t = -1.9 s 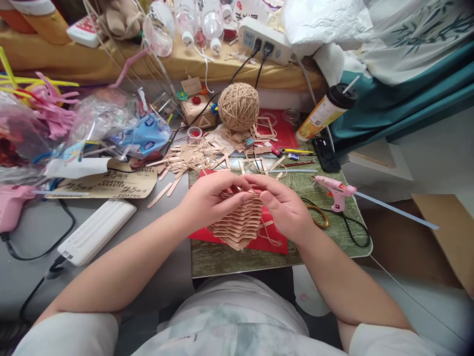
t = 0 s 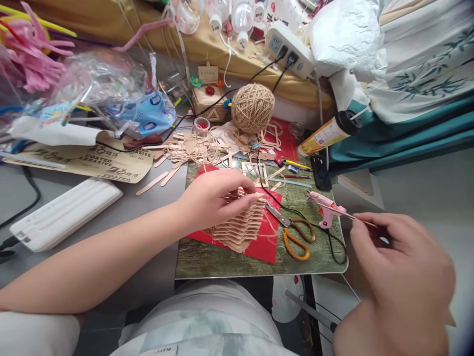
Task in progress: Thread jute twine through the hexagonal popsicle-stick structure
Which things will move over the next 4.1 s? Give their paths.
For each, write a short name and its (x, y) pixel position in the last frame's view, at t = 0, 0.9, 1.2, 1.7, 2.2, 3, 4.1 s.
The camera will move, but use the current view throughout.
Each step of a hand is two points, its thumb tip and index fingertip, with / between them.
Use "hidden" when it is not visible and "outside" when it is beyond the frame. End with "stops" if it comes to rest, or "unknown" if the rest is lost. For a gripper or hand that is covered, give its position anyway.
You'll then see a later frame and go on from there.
wooden popsicle stick: (348, 216) (269, 236) (269, 239) (268, 239) (265, 241) (292, 196) (275, 192)
length of jute twine: (270, 223) (258, 226) (258, 226) (253, 227) (251, 229) (263, 226) (257, 194)
right hand: (355, 225)/(354, 223) (281, 243)/(275, 240) (283, 248)/(276, 244) (283, 248)/(276, 245) (277, 249)/(271, 247) (303, 197)/(304, 203) (257, 189)/(261, 194)

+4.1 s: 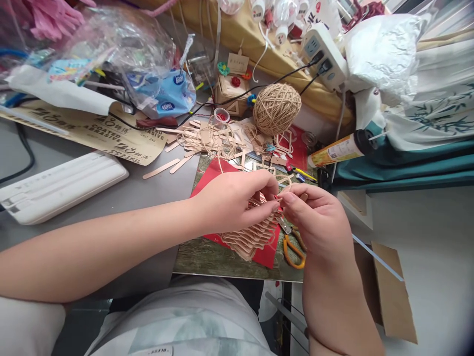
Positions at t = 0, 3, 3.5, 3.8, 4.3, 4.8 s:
hexagonal popsicle-stick structure: (252, 229) (255, 234) (253, 239) (257, 238) (258, 237) (260, 228)
wooden popsicle stick: (301, 201) hidden hidden (294, 257) (294, 255) (292, 242)
length of jute twine: (280, 199) (285, 190) (287, 191) (289, 190) (289, 189) (285, 185)
left hand: (275, 205)/(270, 200) (273, 201)/(266, 209) (274, 200)/(267, 210) (275, 200)/(268, 209) (273, 199)/(270, 206) (274, 195)/(269, 202)

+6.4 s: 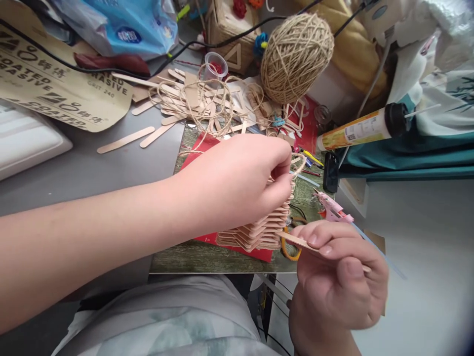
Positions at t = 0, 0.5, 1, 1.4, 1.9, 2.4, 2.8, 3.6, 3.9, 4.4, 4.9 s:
wooden popsicle stick: (318, 250) (303, 242) (320, 241) (312, 236) (314, 239) (331, 191) (336, 166) (322, 171) (325, 167) (326, 171) (321, 177)
length of jute twine: (300, 164) (300, 165) (300, 162) (301, 163) (306, 163) (302, 158) (298, 149) (294, 156) (292, 166) (293, 175) (290, 184)
left hand: (280, 177)/(274, 186) (278, 178)/(273, 184) (281, 176)/(274, 184) (284, 178)/(275, 185) (290, 178)/(284, 179) (288, 177)/(284, 182) (282, 179)/(282, 183) (278, 181)/(275, 178) (282, 182)/(280, 176) (288, 188)/(285, 185) (280, 188)/(283, 188)
right hand: (343, 255)/(322, 259) (325, 244)/(307, 247) (342, 242)/(325, 245) (335, 234)/(318, 239) (331, 237)/(316, 244) (339, 185)/(323, 184) (300, 162)/(296, 165) (287, 172)/(288, 181) (291, 170)/(288, 179) (290, 181)/(287, 185) (283, 195)/(291, 197)

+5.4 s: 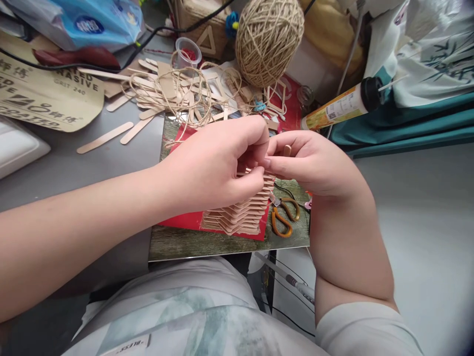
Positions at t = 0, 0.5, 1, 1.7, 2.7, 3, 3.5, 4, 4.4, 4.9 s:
hexagonal popsicle-stick structure: (241, 209) (242, 208) (241, 208) (240, 199) (243, 202) (242, 203) stops
wooden popsicle stick: (286, 152) (287, 150) (282, 151) (293, 147) (282, 218) (275, 217) (272, 216) (272, 215) (274, 216) (270, 217)
length of jute twine: (264, 164) (265, 164) (261, 163) (263, 155) (269, 165) (269, 166) (269, 162) (272, 171) (271, 176) (272, 179)
left hand: (252, 172)/(255, 168) (255, 172)/(255, 168) (254, 170)/(255, 168) (253, 165)/(253, 163) (259, 173)/(256, 174) (259, 172)/(255, 173) (254, 173)/(255, 173) (259, 175)/(273, 178) stops
right hand: (256, 169)/(262, 170) (253, 167)/(262, 168) (249, 171)/(256, 170) (265, 157)/(267, 164) (309, 205)/(300, 222) (294, 209)/(284, 221) (289, 204)/(282, 217) (289, 202)/(283, 216) (285, 204)/(273, 212) (281, 203)/(271, 217)

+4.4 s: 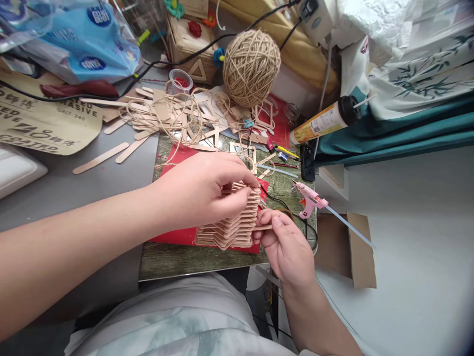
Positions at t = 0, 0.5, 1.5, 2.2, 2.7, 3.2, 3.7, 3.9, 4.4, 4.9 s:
wooden popsicle stick: (264, 227) (260, 229) (260, 225) (262, 231) (261, 226) (259, 226) (278, 227) (264, 232) (261, 230) (258, 229)
length of jute twine: (257, 189) (257, 192) (257, 193) (258, 194) (261, 201) (263, 201) (265, 209) stops
right hand: (273, 215)/(264, 224) (270, 214)/(262, 228) (270, 209)/(269, 224) (279, 221)/(270, 233) (276, 216)/(267, 227) (274, 216)/(264, 226) (295, 214)/(291, 229) (282, 222)/(278, 231) (268, 222)/(264, 229) (267, 223)/(265, 228)

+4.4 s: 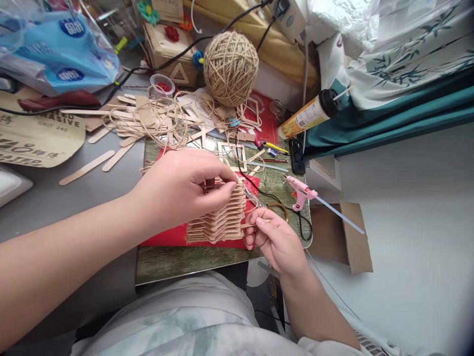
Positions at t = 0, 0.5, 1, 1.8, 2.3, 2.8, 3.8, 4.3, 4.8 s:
hexagonal popsicle-stick structure: (218, 212) (218, 212) (216, 207) (215, 198) (215, 201) (213, 201) (211, 205) (199, 192) (202, 167)
wooden popsicle stick: (250, 225) (248, 224) (245, 221) (241, 222) (248, 220) (275, 219) hidden hidden hidden
length of jute twine: (250, 203) (249, 203) (247, 198) (247, 192) (248, 195) (247, 196) (236, 211) (210, 253) (215, 233)
left hand: (231, 184)/(235, 189) (233, 184)/(236, 190) (227, 175)/(230, 181) (224, 167)/(226, 174) (227, 172)/(230, 176) (227, 173)/(228, 180) (223, 171)/(227, 172) (210, 169)/(217, 160) (204, 190)/(220, 188)
right hand: (255, 217)/(253, 224) (255, 218)/(254, 223) (254, 213)/(254, 219) (256, 212)/(255, 222) (268, 211)/(263, 220) (288, 215)/(271, 224) (233, 232)/(233, 239) (230, 317)/(231, 326) (246, 242)/(250, 246)

